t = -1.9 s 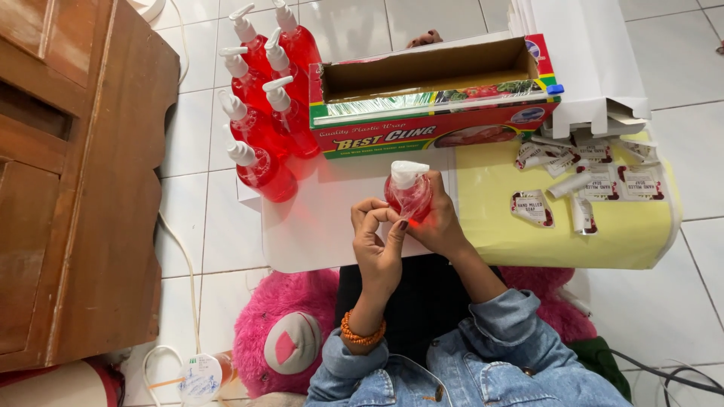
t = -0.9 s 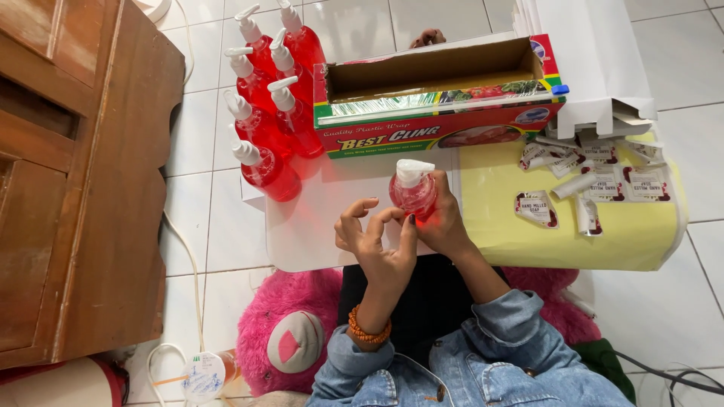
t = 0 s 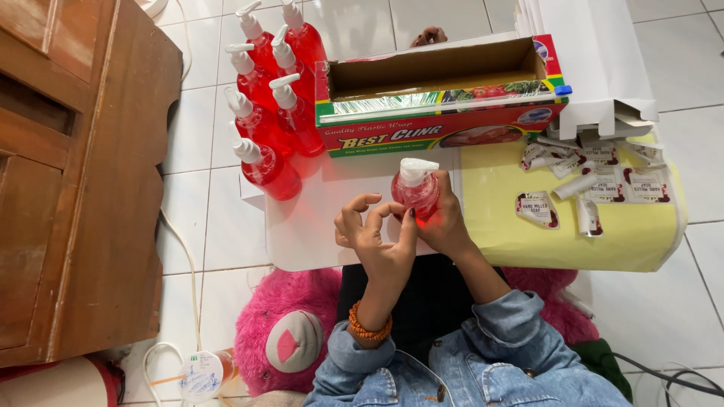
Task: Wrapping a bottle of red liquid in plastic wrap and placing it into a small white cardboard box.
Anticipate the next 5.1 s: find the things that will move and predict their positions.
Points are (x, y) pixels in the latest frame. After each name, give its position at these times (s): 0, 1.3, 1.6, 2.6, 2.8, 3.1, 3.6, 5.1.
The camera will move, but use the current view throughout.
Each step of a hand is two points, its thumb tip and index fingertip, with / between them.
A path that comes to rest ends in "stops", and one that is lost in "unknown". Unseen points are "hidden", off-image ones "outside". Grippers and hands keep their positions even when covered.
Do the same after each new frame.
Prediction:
pump bottle of red liquid: (416, 192) (418, 190) (417, 189) (416, 191) (417, 192) (418, 189) (416, 189) (370, 215)
piece of clear plastic wrap: (413, 200) (410, 199) (405, 199) (401, 191) (406, 189) (408, 185) (409, 183) hidden
left hand: (414, 207)/(404, 211) (353, 201)/(362, 206) (388, 205)/(388, 200) (387, 182)/(381, 187) (393, 178)/(386, 181) (395, 178)/(387, 180) (401, 163)/(397, 166) (305, 194)/(328, 201)
right hand: (392, 209)/(418, 182) (393, 212)/(422, 177) (393, 212)/(422, 177) (391, 214)/(418, 181) (391, 214)/(418, 182) (393, 213)/(420, 181) (394, 212)/(420, 175) (382, 246)/(391, 183)

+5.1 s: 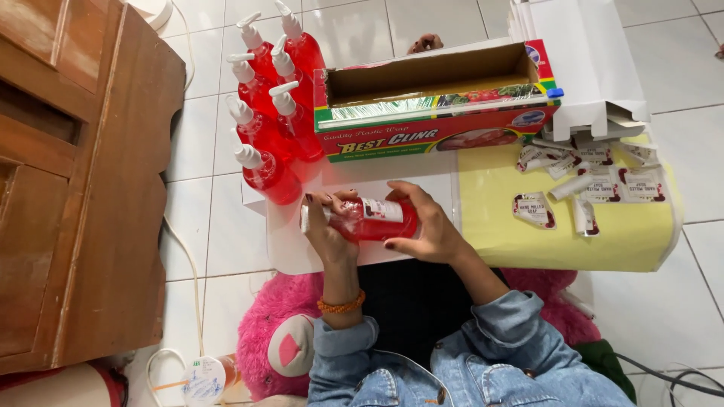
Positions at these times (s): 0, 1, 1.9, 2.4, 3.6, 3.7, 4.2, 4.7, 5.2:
pump bottle of red liquid: (368, 218) (378, 211) (397, 210) stops
left hand: (303, 198)/(326, 205) (357, 170)/(360, 194) (419, 191)/(414, 196) (422, 198)/(422, 198) (430, 211)/(397, 182) (430, 211)/(396, 182) (439, 199)/(419, 172) (425, 195)/(416, 182) (422, 206)/(404, 188)
right hand: (379, 249)/(387, 186) (380, 248)/(386, 195) (381, 241)/(395, 197) (381, 242)/(395, 202) (391, 239)/(399, 198) (393, 238)/(400, 197) (388, 244)/(400, 202) (387, 241)/(396, 199) (383, 245)/(394, 203)

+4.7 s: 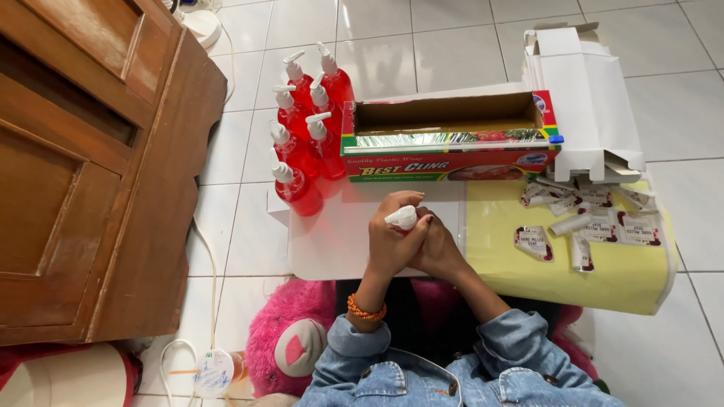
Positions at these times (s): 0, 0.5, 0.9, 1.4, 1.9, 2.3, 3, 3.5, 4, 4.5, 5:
pump bottle of red liquid: (404, 225) (402, 226) (390, 232) (285, 234) (290, 237) (301, 244) stops
small white cardboard box: (584, 104) (584, 104) (584, 104) (584, 104) (584, 104) (584, 104) (584, 104) (580, 109) (635, 78) (431, 148) (402, 149)
left hand: (429, 217)/(422, 204) (426, 226)/(412, 209) (411, 228)/(399, 211) (304, 221)/(286, 212) (314, 224)/(258, 213) (341, 282)/(292, 268) (526, 162)/(522, 124) (519, 163)/(519, 134) (517, 164)/(519, 134) (440, 176)/(445, 149) (365, 179)/(393, 173)
right hand: (393, 255)/(404, 218) (389, 259)/(402, 221) (391, 263)/(396, 203) (383, 260)/(391, 201) (391, 248)/(395, 209) (432, 257)/(424, 219) (627, 161)/(649, 151) (608, 148)/(628, 152) (658, 140)/(670, 127) (514, 198)/(515, 180) (455, 200)/(457, 180)

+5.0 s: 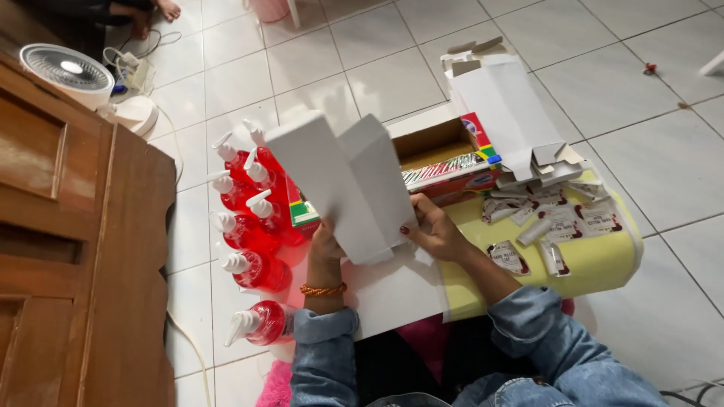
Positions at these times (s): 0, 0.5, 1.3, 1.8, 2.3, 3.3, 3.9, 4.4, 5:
small white cardboard box: (345, 187) (401, 204) (401, 181) (364, 224) (388, 194) (420, 200) (437, 194) (419, 198) (384, 229)
left hand: (322, 220)/(349, 206) (394, 251)/(385, 182) (383, 195)/(354, 202) (328, 210)/(348, 175) (339, 201)/(309, 183) (428, 295)/(405, 262) (363, 295)/(337, 257) (381, 294)/(352, 256) (386, 251)/(319, 183)
right hand: (401, 230)/(397, 209) (403, 260)/(397, 216) (409, 247)/(399, 232) (416, 252)/(403, 244) (446, 204)/(401, 192) (437, 226)/(428, 196) (453, 218)/(445, 198) (421, 244)/(421, 217) (387, 270)/(382, 220)

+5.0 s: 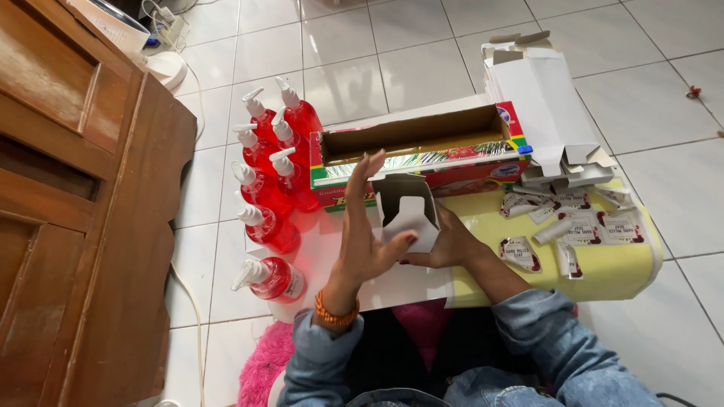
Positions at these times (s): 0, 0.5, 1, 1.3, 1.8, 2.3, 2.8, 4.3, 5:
small white cardboard box: (407, 217) (403, 219) (400, 214) (402, 216) (398, 215) (397, 223) (397, 219) (377, 207) (384, 175)
left hand: (420, 232)/(364, 154) (406, 208)/(402, 191) (392, 203)/(357, 199) (400, 214)/(382, 208) (412, 216)/(388, 217) (407, 246)/(392, 205) (392, 223)/(383, 197) (358, 243)/(356, 192) (392, 201)/(368, 142)
right hand: (403, 259)/(406, 209) (403, 259)/(405, 218) (404, 257)/(403, 218) (403, 258)/(402, 218) (400, 258)/(397, 224) (399, 258)/(396, 226) (397, 257)/(395, 227) (393, 250)/(402, 204) (401, 177)/(381, 112)

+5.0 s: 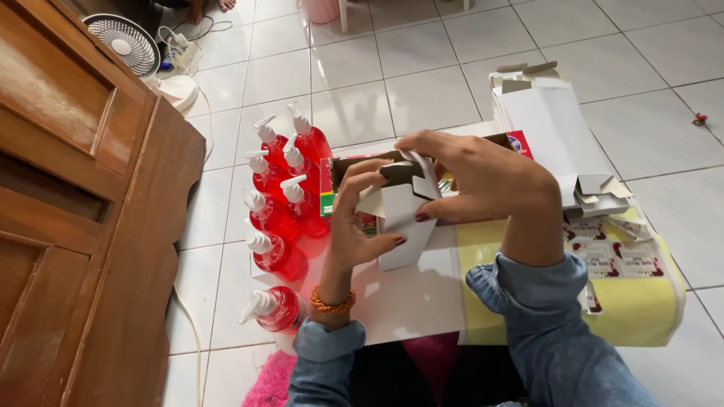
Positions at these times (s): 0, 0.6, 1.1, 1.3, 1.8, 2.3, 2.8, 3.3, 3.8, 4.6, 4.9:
small white cardboard box: (405, 213) (408, 219) (404, 227) (406, 229) (405, 229) (402, 231) (395, 226) stops
left hand: (414, 242)/(389, 180) (397, 223)/(378, 206) (398, 240)/(392, 205) (398, 235)/(398, 213) (389, 238)/(385, 204) (381, 235)/(371, 168) (370, 227)/(362, 168) (385, 227)/(372, 166) (382, 225)/(378, 205) (385, 227)/(391, 211) (381, 234)/(383, 218)
right hand: (423, 215)/(402, 147) (430, 231)/(403, 160) (433, 264)/(406, 186) (431, 267)/(403, 197) (431, 263)/(404, 194) (423, 265)/(393, 204) (411, 257)/(390, 192) (411, 259)/(381, 194) (410, 260)/(393, 206) stops

